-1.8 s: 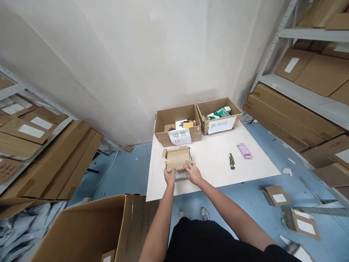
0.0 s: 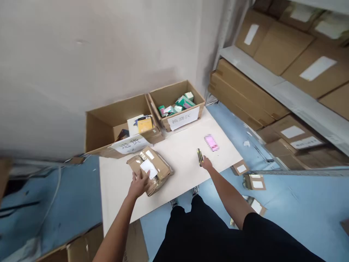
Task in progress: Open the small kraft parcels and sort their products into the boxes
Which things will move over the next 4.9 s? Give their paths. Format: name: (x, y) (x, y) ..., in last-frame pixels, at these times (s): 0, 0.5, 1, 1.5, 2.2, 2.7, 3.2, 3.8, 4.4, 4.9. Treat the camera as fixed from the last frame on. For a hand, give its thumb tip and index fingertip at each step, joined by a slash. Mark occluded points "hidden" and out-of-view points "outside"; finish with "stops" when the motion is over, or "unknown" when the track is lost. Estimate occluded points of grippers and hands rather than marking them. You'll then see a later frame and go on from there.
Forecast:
black and yellow utility knife: (200, 156) (167, 153) (148, 165) (158, 179) (166, 173) (166, 164) (166, 164) (147, 166) (152, 171) (152, 174)
left hand: (150, 183)/(148, 171) (155, 183)/(153, 172) (156, 184)/(150, 172) (154, 182)/(150, 171) (152, 170)/(145, 161) (151, 172)/(146, 164) (150, 171)/(143, 161) (148, 174)/(145, 166) (151, 174)/(151, 169) (152, 175)/(153, 169)
right hand: (201, 162)/(204, 156) (170, 159)/(168, 152) (151, 171)/(150, 162) (161, 183)/(159, 174) (171, 180)/(168, 167) (163, 171)/(169, 161) (164, 169)/(169, 160) (151, 172)/(149, 165) (155, 173)/(153, 167) (156, 177)/(155, 170)

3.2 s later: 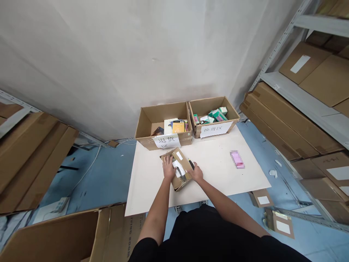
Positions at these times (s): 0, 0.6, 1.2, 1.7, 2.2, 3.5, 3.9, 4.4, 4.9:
black and yellow utility knife: (192, 165) (175, 161) (180, 167) (179, 170) (181, 173) (180, 173) (194, 165) (195, 163) (183, 161)
left hand: (175, 168)/(172, 157) (174, 169)/(172, 162) (176, 171)/(176, 166) (176, 171)/(178, 166) (175, 172)/(176, 164) (175, 172)/(174, 164) (176, 169)/(177, 162) (175, 162)/(178, 161) (175, 160)/(175, 157)
right hand: (189, 170)/(194, 163) (177, 169)/(176, 162) (180, 171)/(179, 164) (181, 174)/(180, 168) (181, 176)/(181, 169) (182, 175)/(181, 168) (189, 171)/(195, 161) (189, 167)/(196, 161) (178, 168)/(184, 158)

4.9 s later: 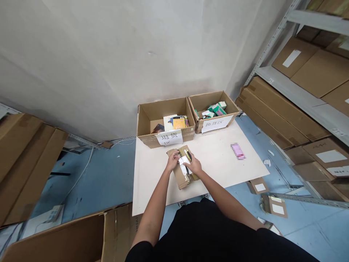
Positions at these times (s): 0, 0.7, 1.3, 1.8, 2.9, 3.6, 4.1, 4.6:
black and yellow utility knife: (189, 156) (190, 156) (192, 152) (197, 162) (196, 164) (209, 165) (207, 164) (204, 170)
left hand: (181, 156)/(180, 152) (178, 162)/(176, 152) (177, 161)/(176, 155) (181, 177)/(188, 170) (176, 184)/(182, 172) (197, 174)/(194, 165) (193, 173)/(190, 161) (193, 173)/(189, 163)
right hand: (184, 163)/(189, 153) (188, 162)/(189, 153) (190, 157)/(192, 151) (196, 165)/(197, 160) (195, 167)/(196, 160) (209, 168)/(207, 163) (209, 169)/(205, 163) (205, 170)/(205, 167)

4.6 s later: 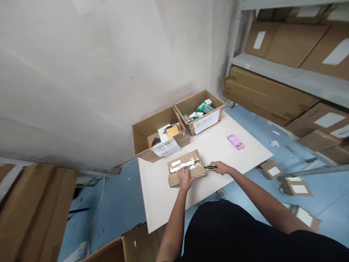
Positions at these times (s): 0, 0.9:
black and yellow utility knife: (210, 167) (213, 160)
right hand: (211, 168)/(210, 165) (212, 162)/(219, 162)

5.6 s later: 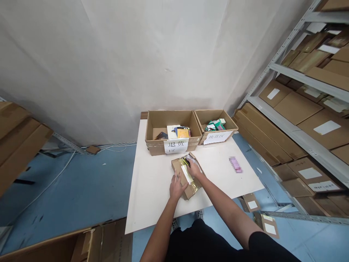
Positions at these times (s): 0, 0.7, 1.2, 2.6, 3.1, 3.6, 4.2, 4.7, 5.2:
small kraft parcel: (188, 175) (188, 174) (189, 173) (197, 169) (198, 170) stops
black and yellow utility knife: hidden (194, 179) (203, 192) (217, 175) (228, 177) (219, 170) (218, 175) (223, 178) (213, 162)
left hand: (187, 183)/(181, 172) (186, 182)/(180, 171) (187, 182)/(180, 171) (207, 187)/(202, 176) (211, 184)/(203, 175) (214, 183)/(207, 170) (210, 182)/(204, 169) (211, 183)/(205, 169) (213, 183)/(206, 172)

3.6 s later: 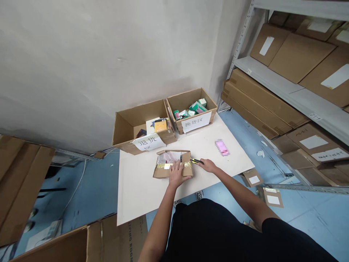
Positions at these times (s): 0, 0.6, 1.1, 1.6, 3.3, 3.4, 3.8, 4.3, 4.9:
black and yellow utility knife: (196, 161) (195, 167) (202, 168) (192, 153) (189, 143) (189, 142) (196, 155) (199, 152) (190, 155)
left hand: (190, 175)/(183, 163) (187, 175)/(181, 162) (187, 175)/(181, 162) (188, 175)/(181, 166) (178, 178)/(178, 182) (178, 178)/(178, 182) (177, 162)/(176, 150) (172, 165)/(167, 157) (170, 165)/(169, 153)
right hand: (197, 164)/(200, 165) (193, 168)/(197, 171) (199, 167)/(202, 171) (187, 159)/(191, 156) (186, 151)/(191, 147) (186, 149)/(191, 145) (192, 161)/(196, 160) (196, 154)/(197, 155) (191, 162)/(189, 154)

